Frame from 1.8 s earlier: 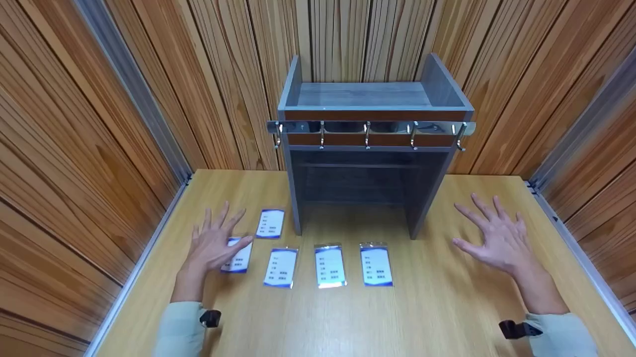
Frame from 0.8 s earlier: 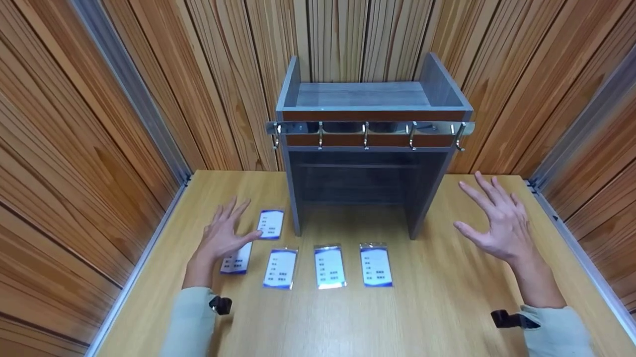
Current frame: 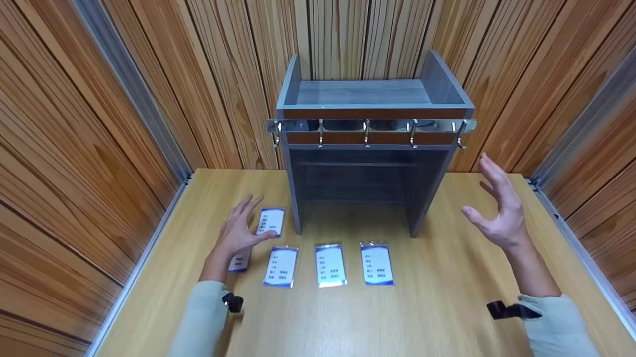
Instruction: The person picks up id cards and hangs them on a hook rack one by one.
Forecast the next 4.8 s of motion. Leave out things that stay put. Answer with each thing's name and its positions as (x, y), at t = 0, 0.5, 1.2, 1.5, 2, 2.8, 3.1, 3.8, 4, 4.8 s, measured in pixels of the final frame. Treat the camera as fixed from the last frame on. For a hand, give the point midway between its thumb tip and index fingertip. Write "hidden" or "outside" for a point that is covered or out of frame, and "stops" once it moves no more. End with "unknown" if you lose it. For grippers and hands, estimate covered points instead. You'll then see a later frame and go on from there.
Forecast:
right hand: (478, 188) (482, 164) (488, 144) (489, 134) (486, 124) (472, 117) stops

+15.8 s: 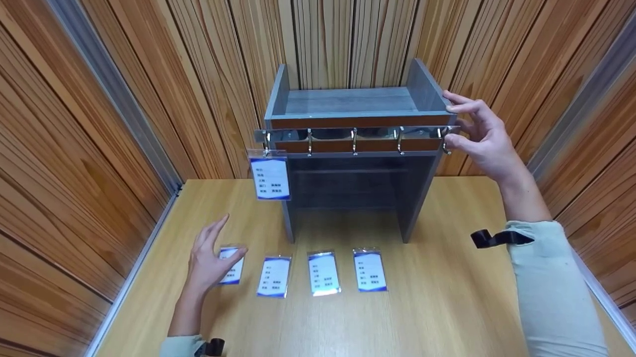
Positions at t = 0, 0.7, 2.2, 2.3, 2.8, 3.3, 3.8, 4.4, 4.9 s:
blue and white ID card: (231, 265) (231, 265) (232, 262) (232, 261) (236, 258) (241, 256) (240, 256) (238, 251) (243, 252)
left hand: (242, 231) (244, 243) (240, 255) (241, 255) (244, 255) (247, 255) (246, 256) (246, 249) (251, 248)

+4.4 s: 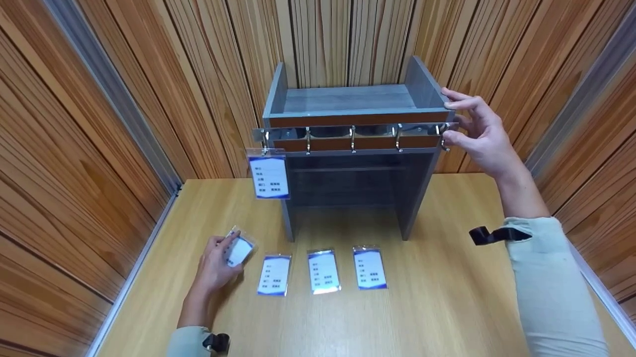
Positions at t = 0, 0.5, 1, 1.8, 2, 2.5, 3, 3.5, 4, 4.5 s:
blue and white ID card: (237, 250) (243, 250) (255, 247) (272, 245) (275, 245) (285, 241) (295, 233) (302, 222) (307, 210) (308, 197)
left hand: (246, 248) (251, 247) (263, 244) (280, 245) (284, 244) (294, 239) (303, 230) (310, 218) (315, 204) (315, 192)

